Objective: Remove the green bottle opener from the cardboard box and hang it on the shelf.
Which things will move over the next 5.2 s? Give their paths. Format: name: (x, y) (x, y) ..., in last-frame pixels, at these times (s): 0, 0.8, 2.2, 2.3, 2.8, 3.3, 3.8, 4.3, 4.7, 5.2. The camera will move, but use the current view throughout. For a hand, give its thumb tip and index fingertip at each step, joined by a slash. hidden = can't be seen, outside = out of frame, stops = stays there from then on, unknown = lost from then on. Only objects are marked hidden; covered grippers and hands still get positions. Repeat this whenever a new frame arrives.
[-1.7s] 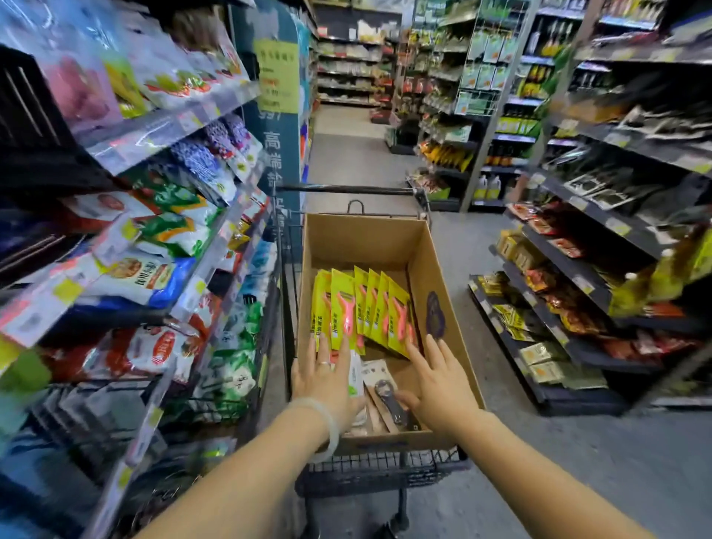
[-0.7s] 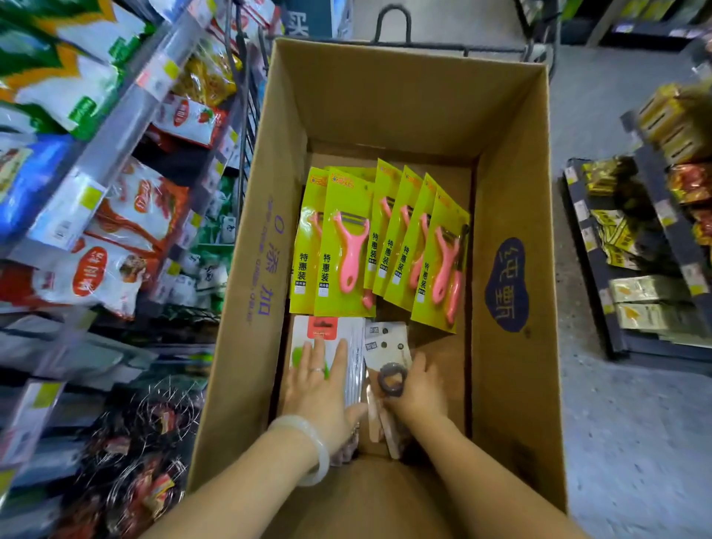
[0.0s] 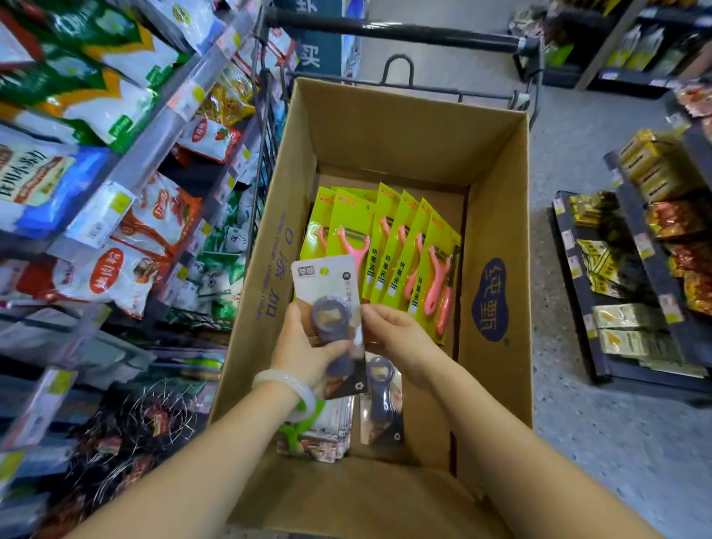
gray-blue bottle opener on white card: (332, 327) (314, 357) hidden hidden hidden hidden hidden hidden hidden hidden
gray-blue bottle opener on white card: (382, 398) (392, 388) hidden hidden hidden hidden hidden hidden hidden hidden
left hand: (348, 345)/(324, 314) (325, 365)/(311, 328) unknown
right hand: (360, 310)/(344, 319) (384, 384)/(408, 377) unknown

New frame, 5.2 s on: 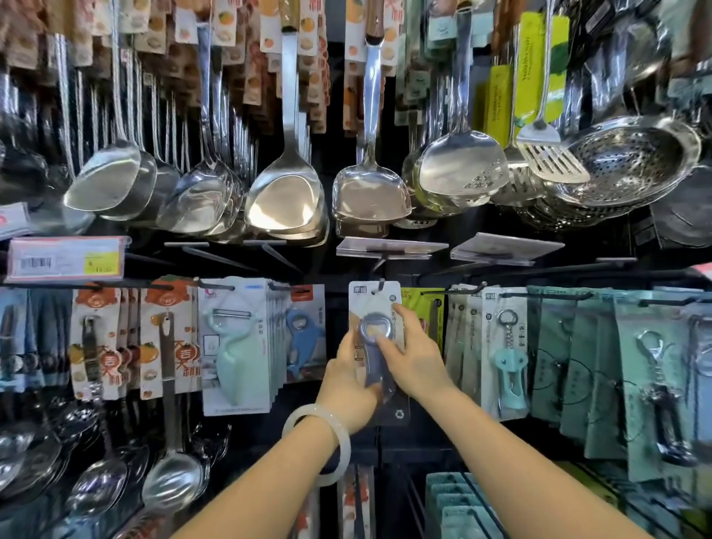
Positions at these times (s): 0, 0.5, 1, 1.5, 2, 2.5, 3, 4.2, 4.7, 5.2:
gray-blue bottle opener on white card: (377, 350) (369, 338) stops
left hand: (385, 387)/(374, 328) (464, 444)/(447, 387) outside unknown
right hand: (377, 333)/(392, 297) (471, 434)/(487, 401) outside unknown

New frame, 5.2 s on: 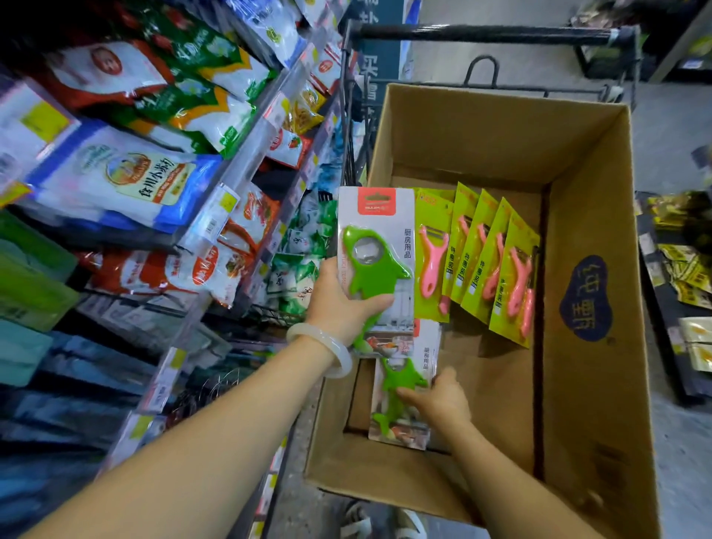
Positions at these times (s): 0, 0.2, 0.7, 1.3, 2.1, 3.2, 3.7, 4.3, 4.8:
green dolphin bottle opener pack: (376, 272) (378, 275) (377, 278) (334, 303) hidden hidden hidden hidden hidden
green dolphin bottle opener pack: (404, 385) (404, 388) (435, 380) (503, 343) hidden hidden hidden hidden hidden
left hand: (389, 296)/(360, 261) (391, 299)/(361, 259) (391, 301)/(364, 261) (365, 331)/(290, 253) unknown
right hand: (395, 388)/(432, 381) (398, 390)/(433, 386) (436, 386)/(454, 377) (481, 310)/(483, 281) unknown

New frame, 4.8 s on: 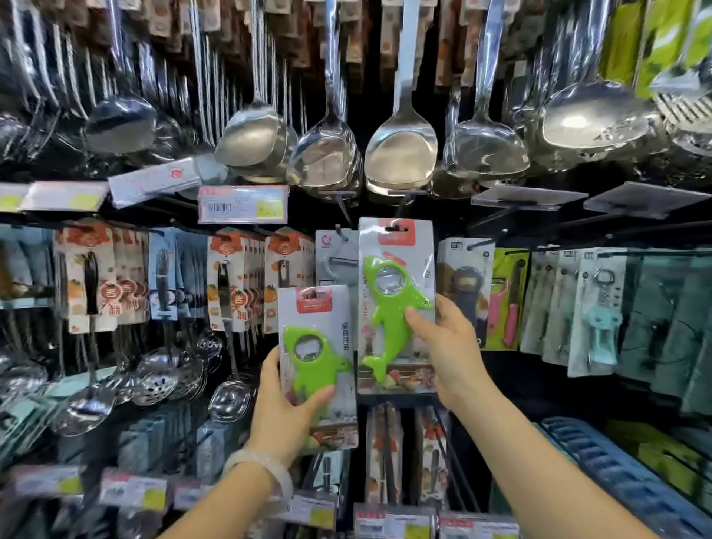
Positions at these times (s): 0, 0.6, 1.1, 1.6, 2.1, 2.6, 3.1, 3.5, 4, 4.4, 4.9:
green dolphin bottle opener pack: (318, 367) (320, 362) (316, 367) (312, 369) (380, 344) (400, 302) (400, 307) (400, 300) (398, 310) (396, 308) (401, 312)
green dolphin bottle opener pack: (396, 306) (402, 306) (407, 311) (407, 299) (408, 252) hidden hidden hidden hidden hidden hidden
left hand: (336, 391)/(292, 337) (339, 386)/(299, 336) (336, 390)/(295, 342) (330, 392)/(291, 344) (392, 368)/(359, 317) (414, 319)/(376, 271) (411, 326)/(374, 277) (411, 320)/(370, 269) (409, 326)/(395, 280) (411, 321)/(393, 275) (410, 320)/(399, 284)
right hand: (405, 306)/(406, 286) (410, 309)/(410, 289) (416, 302)/(409, 298) (412, 298)/(413, 301) (384, 342)/(403, 272) (405, 294)/(421, 228) (403, 303)/(422, 236) (404, 294)/(424, 228) (400, 301)/(422, 234) (398, 298)/(422, 235) (401, 295)/(418, 235)

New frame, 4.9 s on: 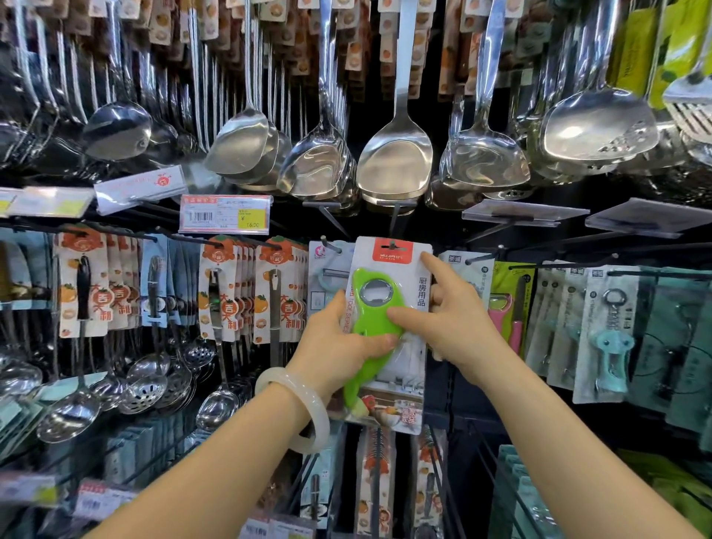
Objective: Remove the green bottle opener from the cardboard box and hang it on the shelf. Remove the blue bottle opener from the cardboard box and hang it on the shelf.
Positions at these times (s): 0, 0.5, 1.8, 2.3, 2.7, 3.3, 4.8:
left hand: (394, 340)/(384, 300) (398, 334)/(369, 291) unknown

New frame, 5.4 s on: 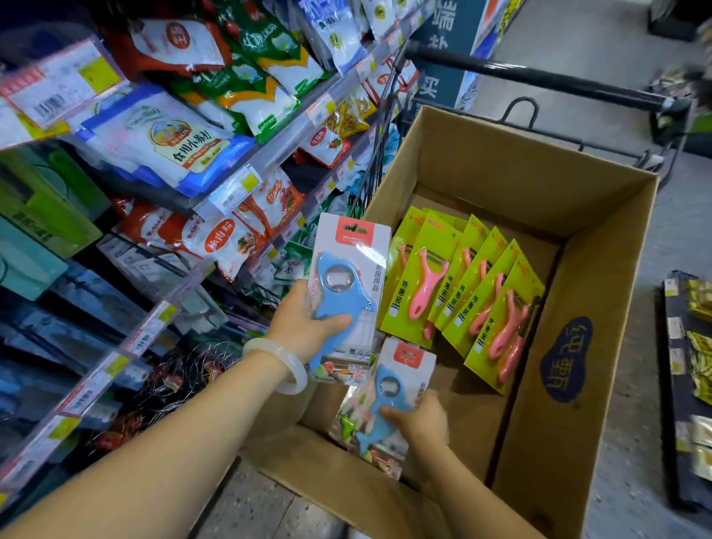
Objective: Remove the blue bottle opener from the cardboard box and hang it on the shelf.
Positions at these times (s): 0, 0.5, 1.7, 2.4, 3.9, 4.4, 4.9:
blue dolphin bottle opener pack: (389, 405) (434, 296) hidden hidden hidden hidden hidden
left hand: (349, 311)/(333, 289) (344, 301)/(316, 264) unknown
right hand: (381, 407)/(408, 401) (425, 307)/(433, 287) unknown

